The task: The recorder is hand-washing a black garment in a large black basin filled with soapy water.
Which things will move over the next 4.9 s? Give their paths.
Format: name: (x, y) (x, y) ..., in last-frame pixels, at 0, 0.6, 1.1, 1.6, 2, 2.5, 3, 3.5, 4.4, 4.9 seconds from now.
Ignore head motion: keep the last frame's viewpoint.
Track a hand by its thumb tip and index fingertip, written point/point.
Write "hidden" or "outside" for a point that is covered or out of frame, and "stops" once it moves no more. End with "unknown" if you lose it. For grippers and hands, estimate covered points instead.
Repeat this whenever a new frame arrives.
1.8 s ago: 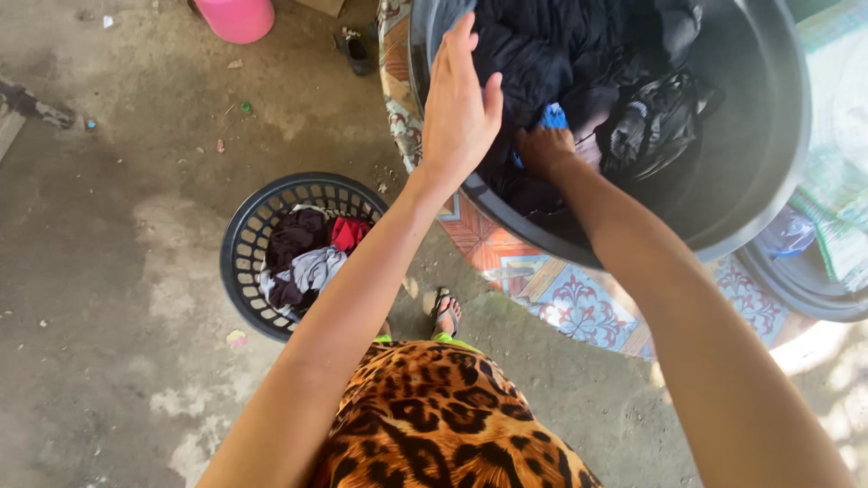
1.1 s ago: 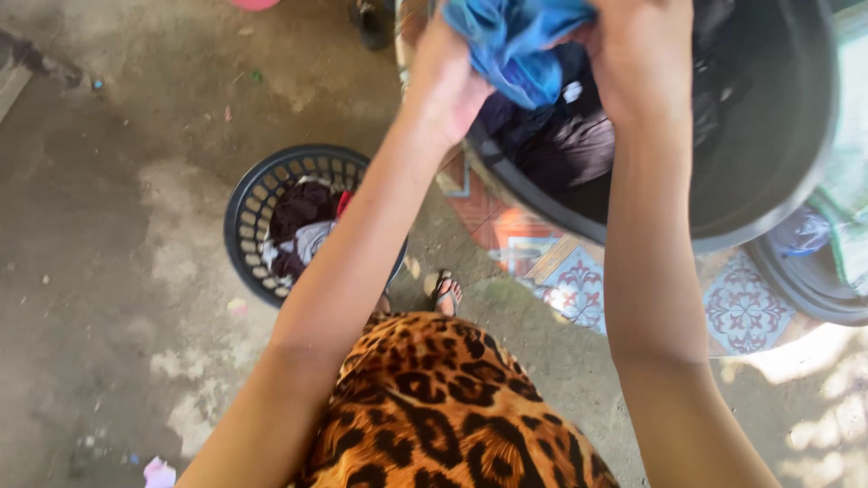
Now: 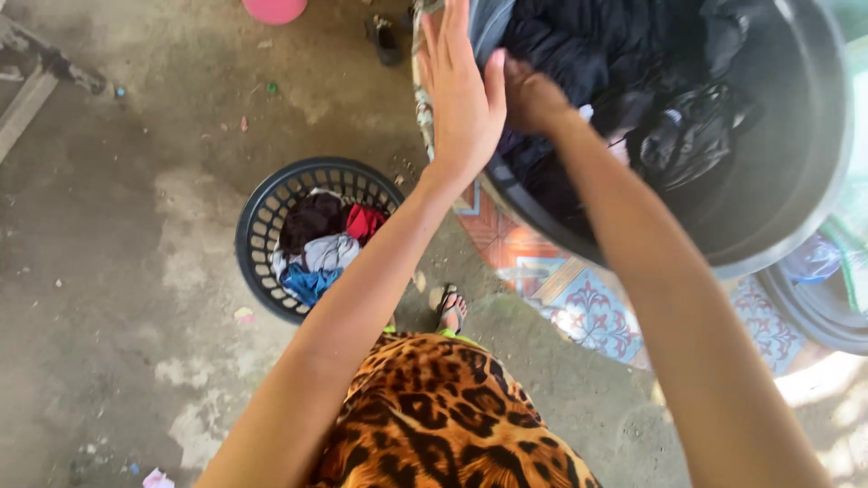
small purple garment: (510, 136) (516, 90) (417, 97) (291, 224) stops
black garment: (689, 133) (689, 133) (689, 133) (689, 133) (689, 133) (696, 109) (735, 66) outside (712, 85) (762, 100)
left hand: (494, 58)/(452, 4) (480, 75)/(479, 8) (401, 72)/(415, 56) (254, 212)/(283, 220) (478, 42)/(437, 3) (571, 62)/(579, 7) (579, 98)/(576, 54) (654, 78)/outside outside (764, 131)/(736, 87)
right hand: (502, 102)/(504, 53) (511, 94)/(538, 44) (458, 71)/(466, 70) (431, 168)/(429, 138) (614, 113)/(634, 76) (638, 177)/(661, 100) (755, 72)/(784, 55) outside (772, 139)/(740, 138) (799, 103)/(697, 29)

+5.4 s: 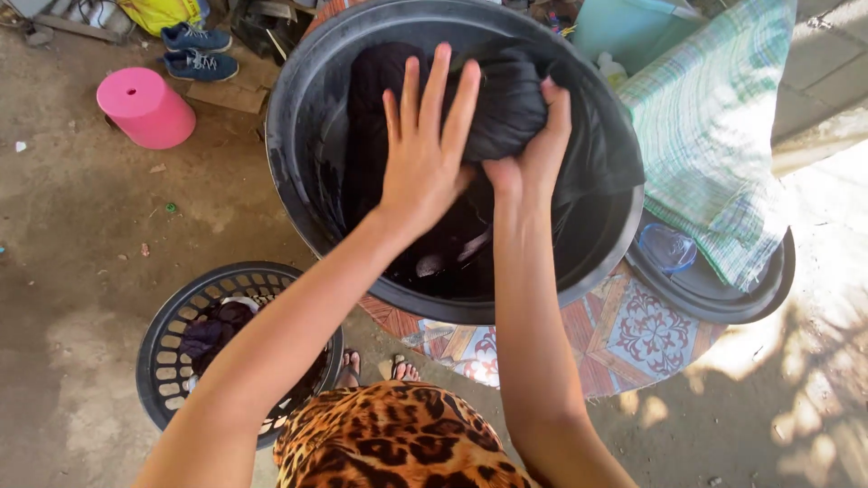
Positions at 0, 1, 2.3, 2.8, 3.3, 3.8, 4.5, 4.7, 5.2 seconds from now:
black garment: (522, 115) (520, 108) (504, 131) (527, 186) (532, 180) (496, 135) (482, 122) (470, 111) (489, 96)
left hand: (473, 174)/(473, 73) (493, 183)/(482, 166) (479, 219)/(464, 229) (458, 216)/(539, 102) (482, 214)/(531, 125) (465, 162)/(502, 78) (473, 149)/(489, 126) (475, 137)/(483, 111) (487, 119)/(478, 89)
right hand: (548, 81)/(518, 67) (517, 89)/(506, 94) (495, 120)/(476, 134) (506, 162)/(495, 164) (517, 210)/(514, 213) (525, 168)/(530, 116) (504, 73)/(506, 48) (495, 84)/outside (508, 139)/(474, 128)

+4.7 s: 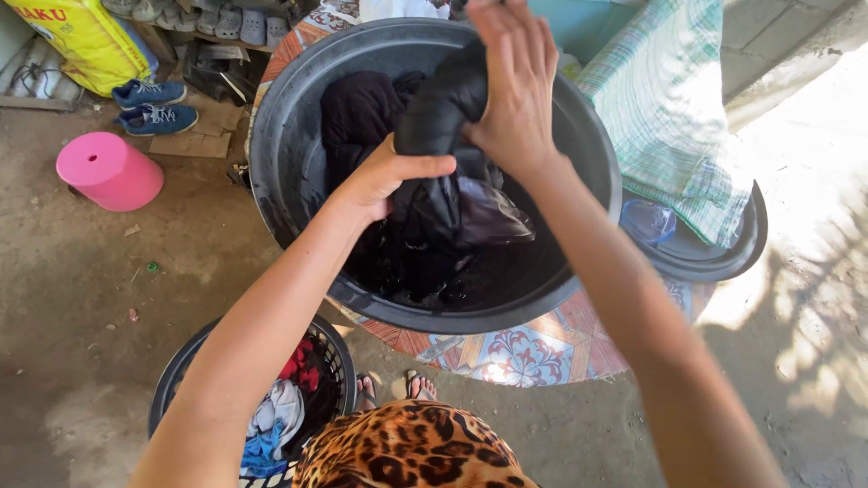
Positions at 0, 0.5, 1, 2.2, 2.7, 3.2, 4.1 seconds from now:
black garment: (441, 149) (456, 129) (435, 141) (496, 200) (453, 123) (465, 130) (458, 142)
left hand: (450, 170)/(452, 140) (457, 149)/(443, 120) (435, 126)/(442, 127) (491, 212)/(467, 195) (469, 135)/(449, 112) (464, 136)/(455, 119) (464, 160)/(447, 162)
right hand: (459, 113)/(481, 20) (481, 161)/(445, 155) (532, 149)/(506, 141) (398, 262)/(395, 249) (496, 191)/(507, 183) (505, 149)/(507, 144) (392, 204)/(398, 198)

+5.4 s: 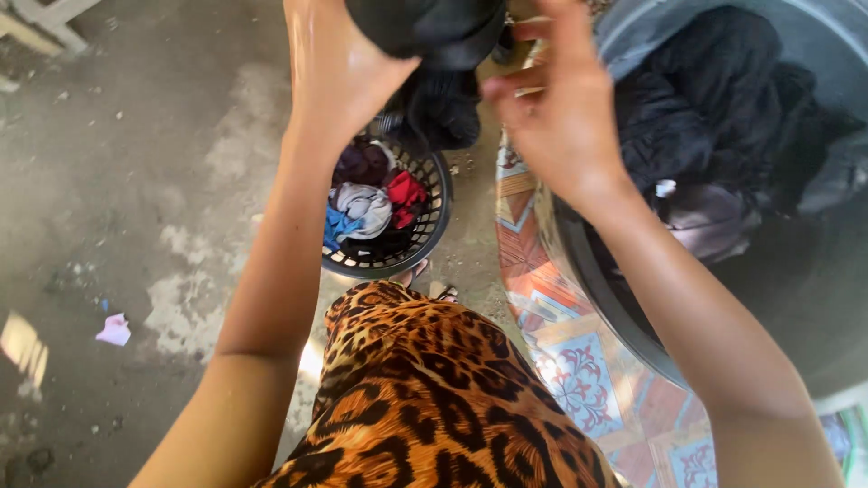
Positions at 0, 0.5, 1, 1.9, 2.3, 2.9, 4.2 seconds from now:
black garment: hidden (324, 132) (527, 278) stops
dark brown garment: (705, 221) (705, 221) (660, 247) outside outside (855, 284) outside
right hand: (502, 91)/(542, 5) (408, 179)/(409, 114) (675, 229)/(683, 204) outside outside/(819, 298) outside outside

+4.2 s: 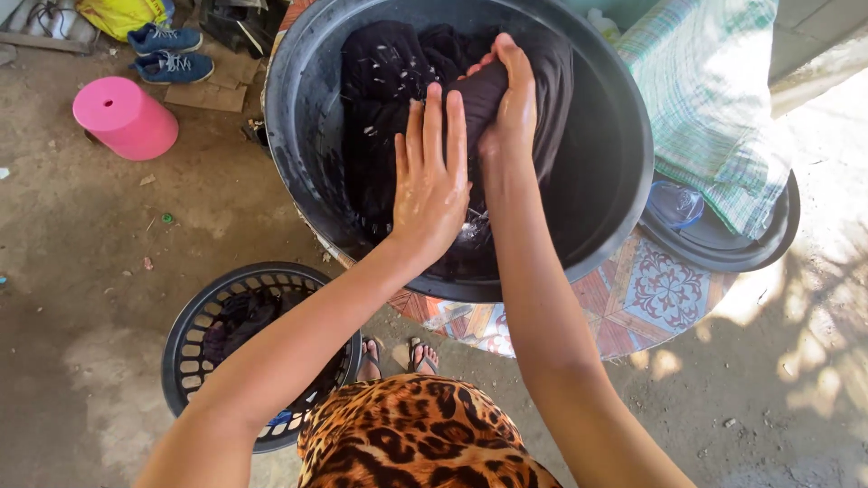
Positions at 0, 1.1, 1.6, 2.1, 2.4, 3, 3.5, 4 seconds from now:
dark brown garment: (509, 102) (495, 123) (538, 119) (500, 106) (518, 85) (498, 132) (480, 138) (470, 154)
left hand: (464, 162)/(442, 95) (467, 208)/(467, 207) (462, 131)/(448, 70) (480, 207)/(475, 196) (469, 197)/(459, 110) (461, 83)/outside (481, 134)/(487, 96) (486, 125)/(501, 100)
right hand: (496, 45)/(491, 59) (476, 123)/(458, 96) (507, 56)/(499, 71) (447, 125)/(447, 123) (485, 43)/(478, 48) (503, 203)/(497, 175) (548, 44)/(555, 30) (503, 89)/(520, 66)

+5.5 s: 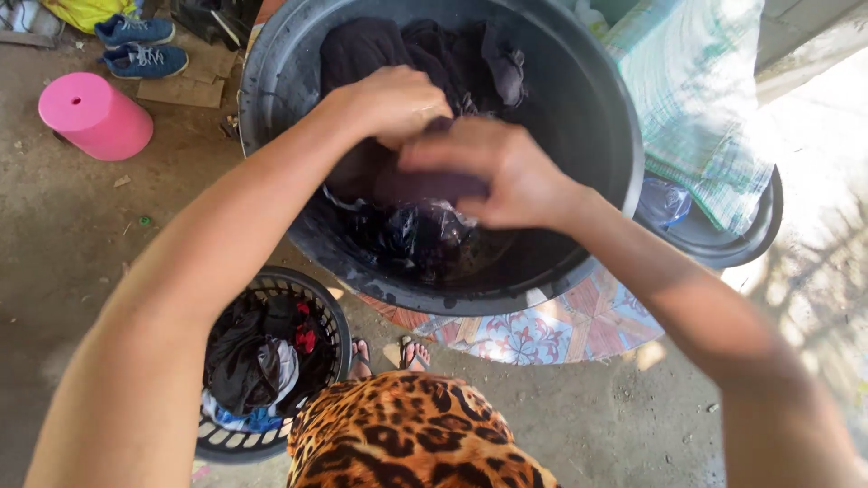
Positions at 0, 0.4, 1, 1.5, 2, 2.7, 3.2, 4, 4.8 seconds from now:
dark brown garment: (414, 165) (445, 85) (462, 89) (516, 97) (541, 154) (440, 109) (455, 122) (445, 102) (453, 171)
left hand: (410, 146)/(425, 132) (455, 90)/(428, 51) (442, 53)/(451, 59) (498, 21)/(522, 43) (523, 65)/(527, 51) (410, 38)/(384, 30) (420, 103)/(389, 73) outside/(439, 3) (488, 121)/(469, 128)
right hand: (458, 201)/(420, 155) (514, 93)/(500, 112) (500, 100)/(466, 88) (398, 115)/(487, 104) (391, 203)/(381, 186) (512, 136)/(512, 156) (509, 132)/(471, 118) (427, 165)/(471, 141) (381, 226)/(368, 200)

